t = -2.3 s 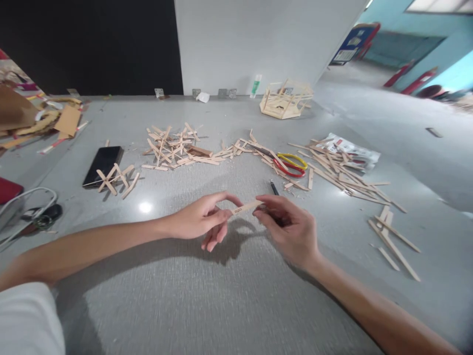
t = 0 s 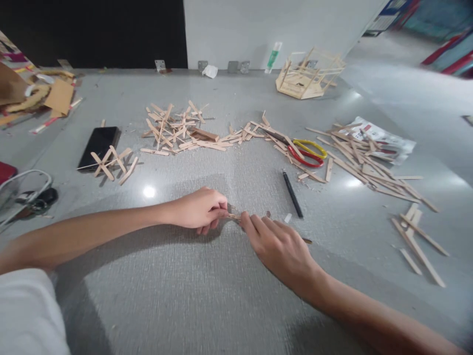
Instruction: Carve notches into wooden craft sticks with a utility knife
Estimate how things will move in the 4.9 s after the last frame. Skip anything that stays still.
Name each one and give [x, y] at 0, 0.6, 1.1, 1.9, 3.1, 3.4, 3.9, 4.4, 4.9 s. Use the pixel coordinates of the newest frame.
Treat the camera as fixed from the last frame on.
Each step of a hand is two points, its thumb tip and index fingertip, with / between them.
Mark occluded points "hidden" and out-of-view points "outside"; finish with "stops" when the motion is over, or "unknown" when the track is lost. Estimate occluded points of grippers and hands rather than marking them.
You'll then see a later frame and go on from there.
right hand: [253, 223]/[242, 223] [255, 221]/[252, 232] [256, 220]/[252, 231] [259, 220]/[254, 229] [257, 221]/[249, 227] [263, 223]/[252, 230] [255, 221]/[249, 226] stops

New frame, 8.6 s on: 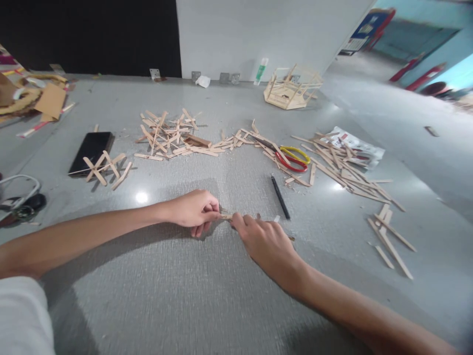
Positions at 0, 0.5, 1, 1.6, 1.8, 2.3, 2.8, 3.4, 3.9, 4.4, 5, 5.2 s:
wooden craft stick: [226, 217] [227, 216] [224, 204] [223, 204] [224, 204] [224, 204] [223, 203] [231, 197] [242, 201] [236, 201] [229, 218] [230, 218]
yellow and black utility knife: [261, 227] [261, 225] [251, 220] [249, 223] [250, 223] hidden hidden [259, 198] [282, 203] [259, 209] [250, 224] [248, 220]
left hand: [230, 221]/[214, 226] [228, 220]/[214, 226] [218, 210]/[212, 224] [220, 207]/[210, 226] [220, 209]/[210, 225] [221, 210]/[208, 225] [223, 209]/[210, 222] [223, 201]/[219, 215] [219, 205]/[237, 196] [225, 208]/[233, 206] [227, 224]/[225, 226] [227, 219]/[224, 224]
right hand: [249, 226]/[241, 228] [246, 224]/[239, 226] [246, 219]/[241, 225] [243, 225]/[230, 207] [244, 227]/[229, 208] [244, 225]/[229, 208] [244, 224]/[228, 211] [246, 199]/[246, 185] [257, 205]/[251, 204] [246, 203]/[242, 209] [238, 218]/[236, 221] [239, 216]/[239, 222]

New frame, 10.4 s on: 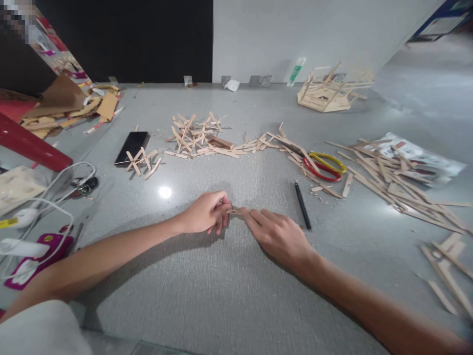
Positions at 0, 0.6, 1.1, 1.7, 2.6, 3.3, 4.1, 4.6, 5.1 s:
wooden craft stick: [235, 211] [235, 209] [235, 210] [237, 193] [245, 208] [248, 210] [245, 213] [239, 216] [239, 215]
yellow and black utility knife: hidden hidden hidden [290, 232] [287, 255] [282, 262] [278, 260] [286, 231] [282, 231]
left hand: [235, 207]/[229, 214] [234, 205]/[228, 212] [237, 206]/[229, 214] [230, 191]/[233, 204] [241, 215]/[240, 227] [239, 218]/[237, 236] [238, 219]/[233, 238] stops
right hand: [255, 219]/[243, 213] [260, 218]/[244, 213] [257, 219]/[242, 210] [264, 209]/[268, 210] [261, 230]/[251, 235] [257, 233]/[251, 240] [253, 233]/[253, 245] [251, 211]/[256, 232] [248, 212]/[254, 232]

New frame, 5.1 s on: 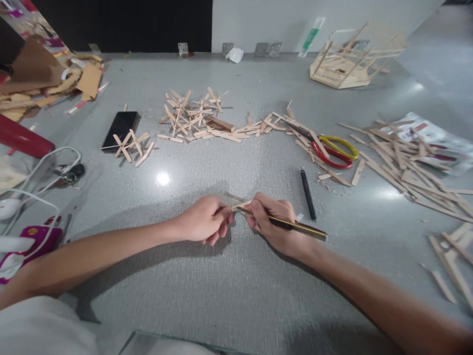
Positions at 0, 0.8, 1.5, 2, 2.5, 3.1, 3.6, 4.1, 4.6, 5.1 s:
wooden craft stick: [239, 206] [238, 207] [237, 208] [237, 207] [238, 207] [238, 207] [235, 208] [248, 200] [264, 206] [259, 193]
yellow and black utility knife: [286, 224] [286, 220] [281, 227] [281, 226] [286, 225] [284, 232] [280, 233] [277, 256] [258, 232] [256, 214]
left hand: [236, 212]/[229, 230] [234, 213]/[228, 228] [233, 212]/[228, 229] [234, 214]/[229, 231] [236, 215]/[229, 231] [236, 214]/[229, 231] [235, 214]/[228, 229] [232, 214]/[231, 226] [226, 212]/[250, 200] [241, 208]/[256, 197]
right hand: [249, 203]/[255, 224] [248, 202]/[256, 221] [245, 207]/[253, 223] [246, 204]/[252, 224] [250, 202]/[255, 224] [246, 208]/[252, 225] [242, 208]/[250, 225] [244, 225]/[241, 226] [255, 231]/[240, 224] [258, 220]/[242, 217]

